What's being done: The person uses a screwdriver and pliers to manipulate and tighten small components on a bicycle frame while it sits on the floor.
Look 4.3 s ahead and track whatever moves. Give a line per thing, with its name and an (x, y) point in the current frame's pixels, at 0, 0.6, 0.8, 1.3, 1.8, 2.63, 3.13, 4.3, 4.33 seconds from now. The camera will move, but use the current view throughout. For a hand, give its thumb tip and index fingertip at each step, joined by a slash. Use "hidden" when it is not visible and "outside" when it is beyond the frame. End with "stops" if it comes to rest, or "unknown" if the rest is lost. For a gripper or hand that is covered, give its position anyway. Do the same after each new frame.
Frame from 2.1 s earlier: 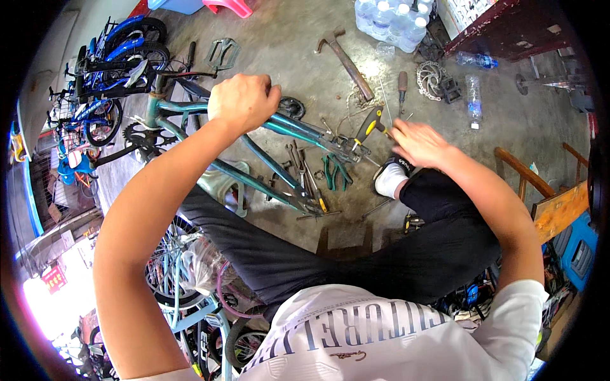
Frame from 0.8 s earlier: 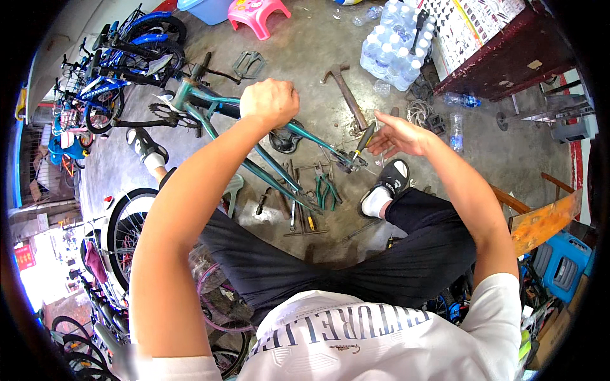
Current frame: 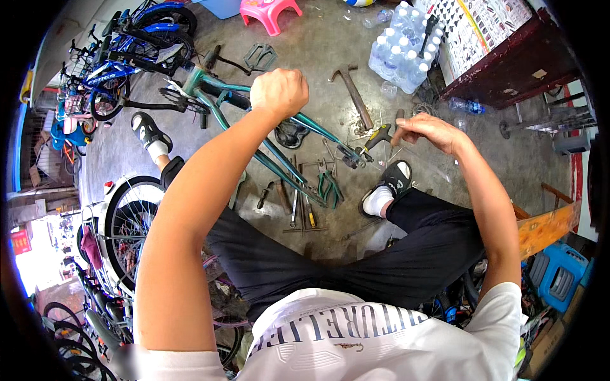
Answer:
black and yellow T-handle hex wrench: (380, 136) (370, 132) (364, 116) (404, 105) (389, 91) (390, 97) stops
left hand: (302, 79)/(291, 88) (301, 79)/(291, 87) (302, 79)/(292, 87) (315, 83)/(304, 84) (382, 123)/(372, 124) (379, 127)/(372, 126) (380, 125)/(375, 125) (378, 125)/(371, 130) (378, 125)/(371, 130)
right hand: (399, 128)/(397, 142) (366, 122)/(365, 137) (372, 132)/(361, 126) (408, 110)/(402, 106) (401, 90)/(396, 76) (407, 71)/(405, 87) (404, 70)/(401, 77) (415, 66)/(412, 67) (417, 65)/(413, 66)

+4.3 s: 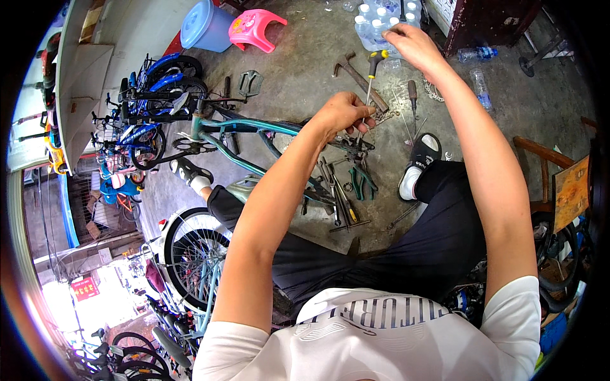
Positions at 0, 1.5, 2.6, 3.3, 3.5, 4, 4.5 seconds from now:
black and yellow T-handle hex wrench: (371, 77) (369, 77) (373, 77) (358, 74) (357, 74) (351, 72) (364, 81)
left hand: (373, 109)/(369, 115) (372, 107)/(371, 113) (372, 104)/(371, 113) (362, 102)/(364, 109) (361, 101)/(363, 108) (353, 98)/(351, 98) (359, 108)/(357, 109)
right hand: (385, 32)/(387, 34) (393, 29)/(397, 31) (390, 34)/(396, 36) (354, 147)/(364, 140) (352, 146)/(363, 137) (371, 92)/(370, 99) (369, 63)/(379, 81)

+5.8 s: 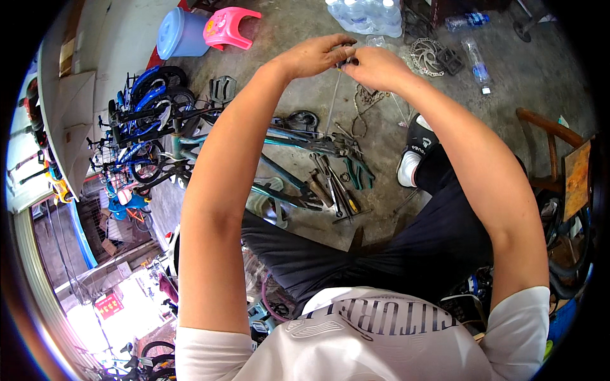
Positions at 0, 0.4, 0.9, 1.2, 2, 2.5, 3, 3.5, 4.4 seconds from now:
black and yellow T-handle hex wrench: (339, 72) (338, 71) (338, 71) (337, 70) (221, 44) (238, 198) (248, 190) stops
left hand: (353, 53)/(353, 42) (349, 60)/(346, 40) (342, 56)/(345, 42) (344, 57)/(348, 44) (221, 42)/(208, 21) (220, 199)/(203, 182) (231, 190)/(215, 173) (236, 187)/(223, 171) (235, 185)/(219, 167)
right hand: (345, 71)/(355, 70) (365, 95)/(359, 95) (354, 98)/(352, 98) (349, 104)/(354, 103) (339, 120)/(334, 118) (346, 136)/(339, 131) (344, 142)/(338, 136) (342, 144)/(339, 138) (330, 142)/(346, 142)

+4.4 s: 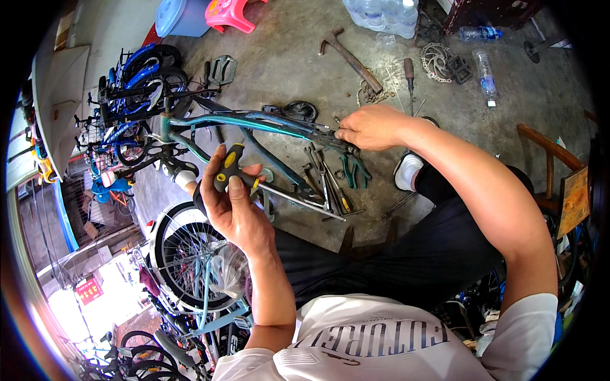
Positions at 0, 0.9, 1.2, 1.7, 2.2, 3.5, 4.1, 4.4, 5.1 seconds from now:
black and yellow T-handle hex wrench: (250, 181) (354, 55) (359, 58) (361, 60) (359, 57) (355, 59) (353, 60) (359, 58) (351, 69)
left hand: (231, 177)/(214, 155) (356, 31)/(367, 15) (367, 30)/(373, 21) (347, 42)/(343, 41) (369, 64)/(360, 68) (346, 22)/(351, 28) (353, 22)/(336, 30) (381, 34)/(365, 30) (365, 39)/(351, 42)
right hand: (337, 137)/(352, 138) (344, 96)/(342, 104) (348, 98)/(344, 107) (342, 100)/(348, 108) (350, 100)/(345, 105) (346, 90)/(344, 96) (342, 96)/(341, 99) (342, 95)/(342, 98) (343, 100)/(346, 104)

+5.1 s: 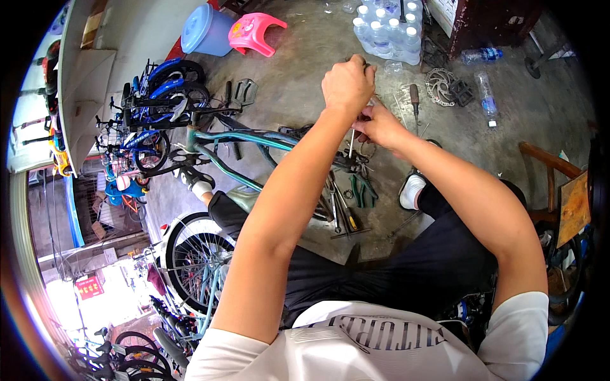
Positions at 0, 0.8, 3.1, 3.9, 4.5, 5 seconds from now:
left hand: (371, 68)/(359, 70) (350, 64)/(356, 68) (356, 65)/(367, 71) (380, 82)/(368, 73) (369, 57)/(355, 75) (378, 75)/(367, 78)

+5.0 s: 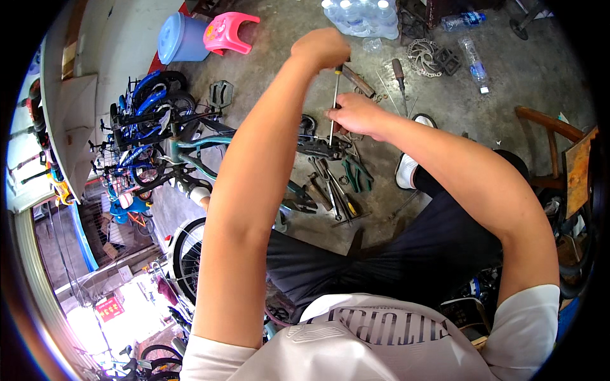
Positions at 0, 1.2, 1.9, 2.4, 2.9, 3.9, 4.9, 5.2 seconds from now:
black and yellow T-handle hex wrench: (338, 72) (333, 76) (343, 57) (337, 60) (339, 60) (241, 187) (218, 179) (259, 218)
teal bicycle frame: (242, 152) (242, 152) (242, 152) (242, 152) (242, 152) (238, 145) (206, 163) (219, 163)
left hand: (349, 53)/(340, 59) (346, 42)/(345, 57) (349, 68)/(351, 72) (348, 59)/(350, 69) (349, 68)/(348, 72) (261, 175)/(254, 172) (231, 184)/(225, 185) (265, 223)/(261, 222)
right hand: (325, 114)/(334, 119) (324, 114)/(334, 117) (340, 106)/(342, 111) (340, 110)/(344, 113) (343, 110)/(345, 111) (325, 147)/(334, 122) (293, 175)/(287, 153) (308, 169)/(305, 150)

